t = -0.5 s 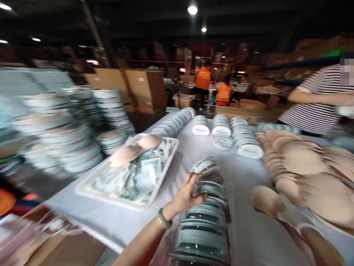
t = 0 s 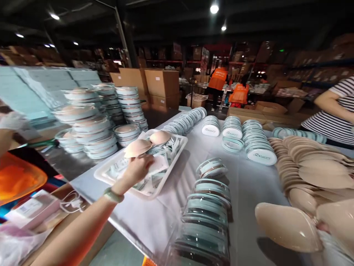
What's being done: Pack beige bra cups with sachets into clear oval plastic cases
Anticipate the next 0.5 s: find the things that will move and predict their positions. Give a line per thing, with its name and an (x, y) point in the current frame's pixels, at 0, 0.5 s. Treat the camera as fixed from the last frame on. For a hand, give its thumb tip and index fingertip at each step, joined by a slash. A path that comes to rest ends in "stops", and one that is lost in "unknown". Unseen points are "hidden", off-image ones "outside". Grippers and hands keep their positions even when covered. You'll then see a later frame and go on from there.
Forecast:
white printed sachet: (158, 163) (224, 207)
left hand: (153, 162)/(153, 164) (227, 189)/(221, 190)

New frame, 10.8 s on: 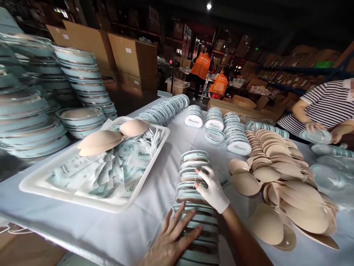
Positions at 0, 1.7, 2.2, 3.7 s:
stack of clear oval cases: (196, 207) (199, 208) (200, 210) (198, 234)
left hand: outside/(202, 230) (200, 167)/(201, 168) (200, 177)/(207, 173) unknown
right hand: (196, 181)/(196, 170) (185, 167)/(185, 165) (211, 191)/(213, 195) (219, 211)/(213, 208)

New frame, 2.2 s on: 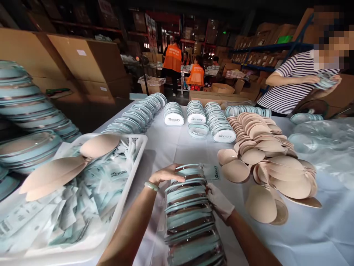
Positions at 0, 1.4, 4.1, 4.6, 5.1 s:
stack of clear oval cases: (191, 216) (194, 240) outside (197, 257) (197, 259)
right hand: (202, 189)/(205, 192) (212, 208)/(208, 204) unknown

